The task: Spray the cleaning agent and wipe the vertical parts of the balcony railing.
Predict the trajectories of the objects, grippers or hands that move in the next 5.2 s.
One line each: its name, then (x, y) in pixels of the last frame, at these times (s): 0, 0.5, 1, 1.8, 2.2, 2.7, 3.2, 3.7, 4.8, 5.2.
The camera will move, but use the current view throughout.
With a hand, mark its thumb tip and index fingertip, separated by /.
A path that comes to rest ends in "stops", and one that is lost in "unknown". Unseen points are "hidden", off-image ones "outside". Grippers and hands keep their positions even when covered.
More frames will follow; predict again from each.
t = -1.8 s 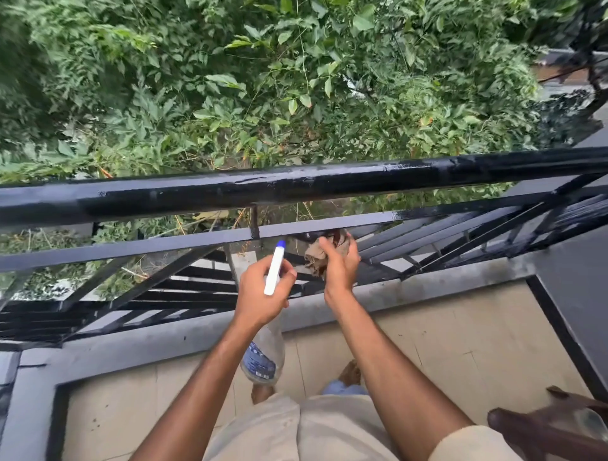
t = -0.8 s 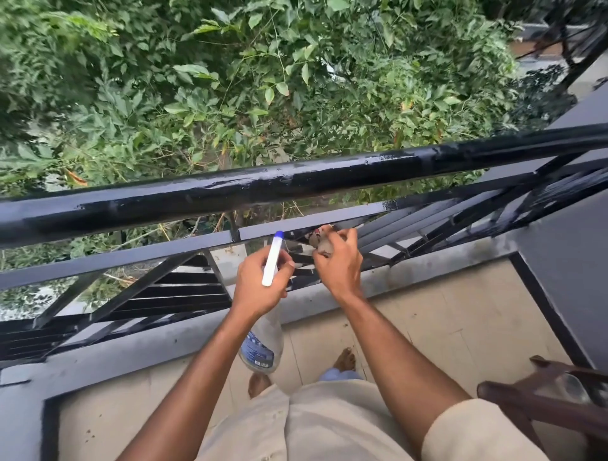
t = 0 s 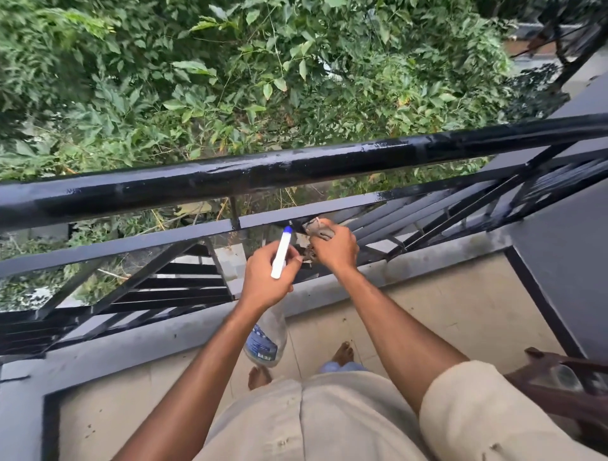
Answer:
clear spray bottle with blue label: (269, 328) (277, 336) (297, 336) (318, 322) (295, 338) (283, 343) (283, 347) (285, 329) (287, 326) (279, 322)
crumpled brown cloth: (316, 233) (316, 231) (351, 248) (376, 240) (354, 228) (354, 224) (352, 225) (358, 226) (358, 227) (366, 223)
left hand: (295, 259)/(297, 261) (302, 266)/(304, 269) (321, 264)/(321, 274) (351, 252)/(344, 264) (322, 269)/(307, 270) (310, 290)/(301, 281) (318, 266)/(314, 276) (316, 252)/(315, 256) (318, 253)/(318, 259) (311, 250)/(311, 257)
right hand: (310, 235)/(316, 226) (304, 236)/(306, 234) (346, 254)/(351, 239) (368, 249)/(376, 224) (352, 245)/(356, 215) (352, 232)/(354, 212) (349, 235)/(350, 213) (353, 232)/(354, 215) (354, 239)/(354, 216) (361, 235)/(367, 211)

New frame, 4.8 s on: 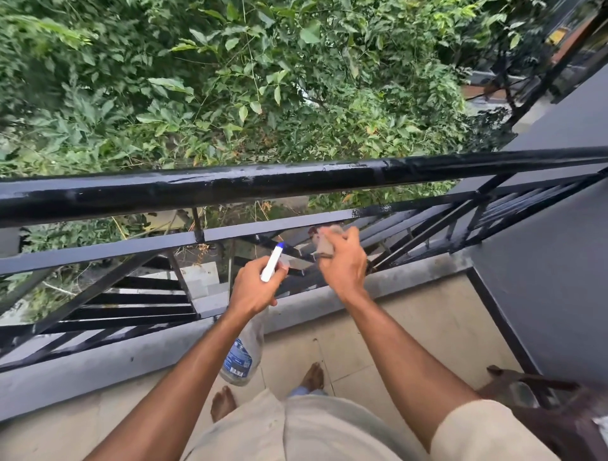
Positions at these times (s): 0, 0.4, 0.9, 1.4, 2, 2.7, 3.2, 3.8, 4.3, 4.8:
clear spray bottle with blue label: (248, 342) (241, 338) (248, 351) (270, 354) (310, 339) (331, 312) (325, 305) (282, 314) (273, 313) (259, 317)
crumpled brown cloth: (324, 243) (331, 240) (308, 267) (343, 274) (348, 268) (375, 262) (378, 237) (324, 243) (324, 243) (315, 247)
left hand: (283, 267)/(283, 274) (276, 264)/(276, 271) (289, 276)/(286, 285) (303, 276)/(297, 294) (326, 268)/(323, 280) (363, 253)/(357, 264) (368, 251)/(360, 259) (316, 262)/(314, 269) (305, 262)/(303, 269) (290, 264)/(288, 271)
right hand: (319, 255)/(320, 232) (326, 251)/(333, 228) (302, 275)/(301, 253) (333, 276)/(342, 266) (341, 269)/(348, 261) (363, 262)/(374, 252) (372, 244)/(378, 222) (321, 264)/(318, 244) (325, 258)/(324, 239) (315, 256)/(314, 243)

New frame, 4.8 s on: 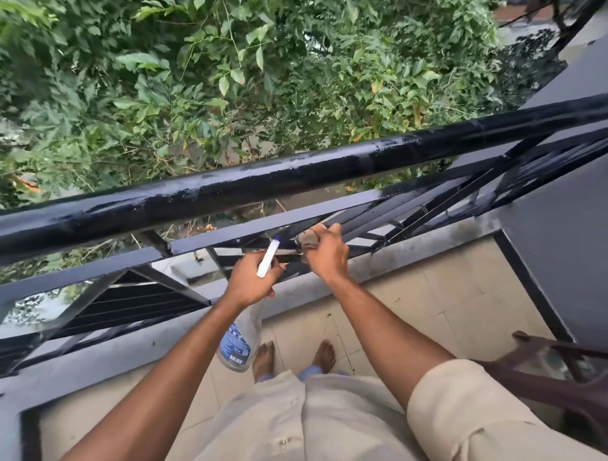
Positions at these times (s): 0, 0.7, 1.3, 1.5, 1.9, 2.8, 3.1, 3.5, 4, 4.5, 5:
clear spray bottle with blue label: (244, 330) (234, 329) (240, 332) (240, 327) (248, 329) (268, 327) (270, 332) (269, 340) (281, 334) (307, 320) (325, 306)
crumpled brown cloth: (308, 240) (289, 254) (296, 250) (308, 244) (366, 222) (307, 248) (332, 260) (354, 266) (343, 268) (366, 259) (382, 242)
left hand: (277, 267)/(274, 277) (266, 266)/(262, 277) (274, 270)/(272, 278) (275, 265)/(271, 273) (286, 268)/(281, 277) (302, 268)/(301, 276) (302, 275)/(301, 283) (305, 284)/(301, 291) (310, 276)/(307, 284) (340, 264)/(333, 272) (360, 250)/(354, 259)
right hand: (308, 251)/(307, 236) (276, 258)/(279, 249) (298, 262)/(297, 238) (309, 256)/(313, 232) (355, 224)/(370, 208) (303, 260)/(307, 246) (325, 270)/(326, 264) (345, 272)/(353, 266) (334, 275)/(342, 268) (356, 265)/(366, 253) (372, 249)/(382, 235)

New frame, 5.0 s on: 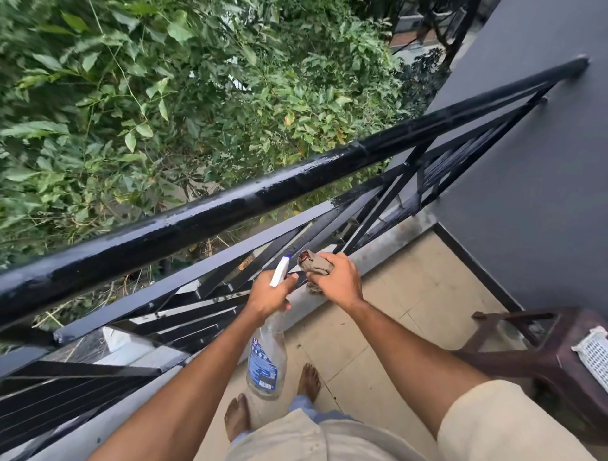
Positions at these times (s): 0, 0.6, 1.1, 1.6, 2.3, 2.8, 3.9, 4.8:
clear spray bottle with blue label: (268, 347) (292, 325) (289, 320) (282, 312) (258, 334) (231, 360) (199, 391) (189, 378)
crumpled brown cloth: (314, 265) (339, 240) (343, 224) (338, 225) (339, 224) (297, 255) (254, 296) (254, 292)
left hand: (294, 278)/(289, 290) (323, 259)/(320, 269) (324, 260)/(319, 267) (317, 253)/(310, 261) (286, 272)/(283, 281) (257, 296)/(253, 303) (227, 315)/(229, 318) (227, 309)/(229, 313)
right hand: (306, 274)/(314, 258) (330, 247)/(339, 229) (339, 228)/(342, 209) (336, 235)/(336, 211) (338, 230)/(341, 210) (297, 262)/(295, 247) (249, 296)/(252, 284) (251, 292)/(250, 285)

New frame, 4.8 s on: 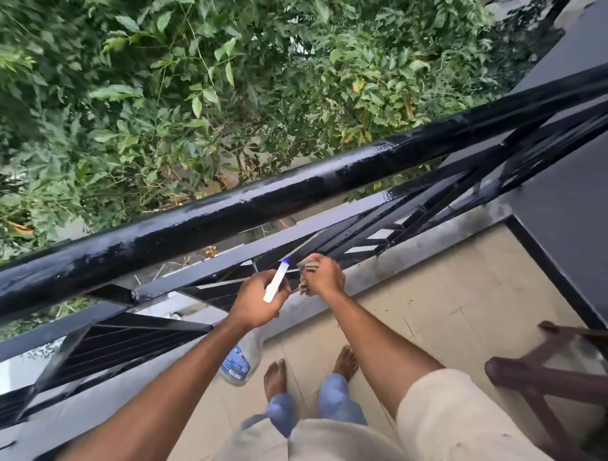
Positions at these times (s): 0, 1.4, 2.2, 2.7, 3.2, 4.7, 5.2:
clear spray bottle with blue label: (245, 350) (290, 347) (329, 324) (350, 313) (370, 306) (396, 288) (382, 290)
crumpled brown cloth: (308, 273) (362, 290) (379, 260) (395, 251) (418, 236) (440, 197) (405, 219)
left hand: (284, 288)/(286, 293) (324, 291)/(316, 303) (353, 270)/(350, 278) (382, 256)/(377, 267) (398, 250)/(393, 260) (420, 235)/(423, 239) (402, 241)/(404, 243)
right hand: (305, 272)/(304, 265) (358, 294)/(360, 277) (378, 264)/(378, 246) (395, 257)/(393, 236) (421, 245)/(420, 221) (447, 215)/(439, 192) (403, 228)/(398, 218)

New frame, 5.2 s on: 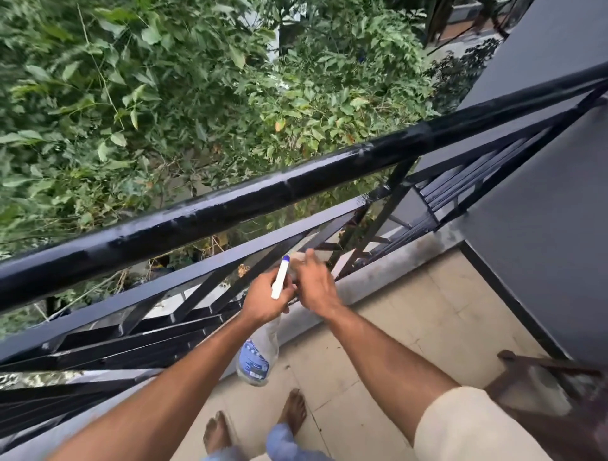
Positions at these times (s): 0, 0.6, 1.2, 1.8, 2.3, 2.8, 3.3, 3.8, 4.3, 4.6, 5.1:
clear spray bottle with blue label: (260, 346) (227, 365) (198, 379) (172, 382) (162, 386) (155, 390) (160, 406) outside (292, 443) (287, 388) (271, 379)
crumpled brown cloth: (296, 263) (275, 276) (254, 292) (268, 283) (230, 314) (229, 315) (230, 315) (270, 356) (300, 319) (289, 306) (290, 308)
left hand: (288, 289)/(288, 291) (254, 304)/(254, 307) (238, 317)/(235, 321) (214, 329)/(214, 331) (204, 332)/(205, 334) (205, 329)/(200, 333) (212, 340)/(212, 341) (238, 364)/(235, 377) (275, 349)/(278, 367) (275, 319)/(275, 329) (267, 312)/(267, 327)
right hand: (293, 274)/(290, 262) (281, 289)/(274, 267) (256, 301)/(252, 288) (266, 297)/(272, 276) (228, 313)/(232, 305) (224, 313)/(231, 304) (216, 325)/(219, 320) (269, 358)/(264, 355) (296, 325)/(295, 318) (286, 308)/(285, 298) (286, 310)/(286, 298)

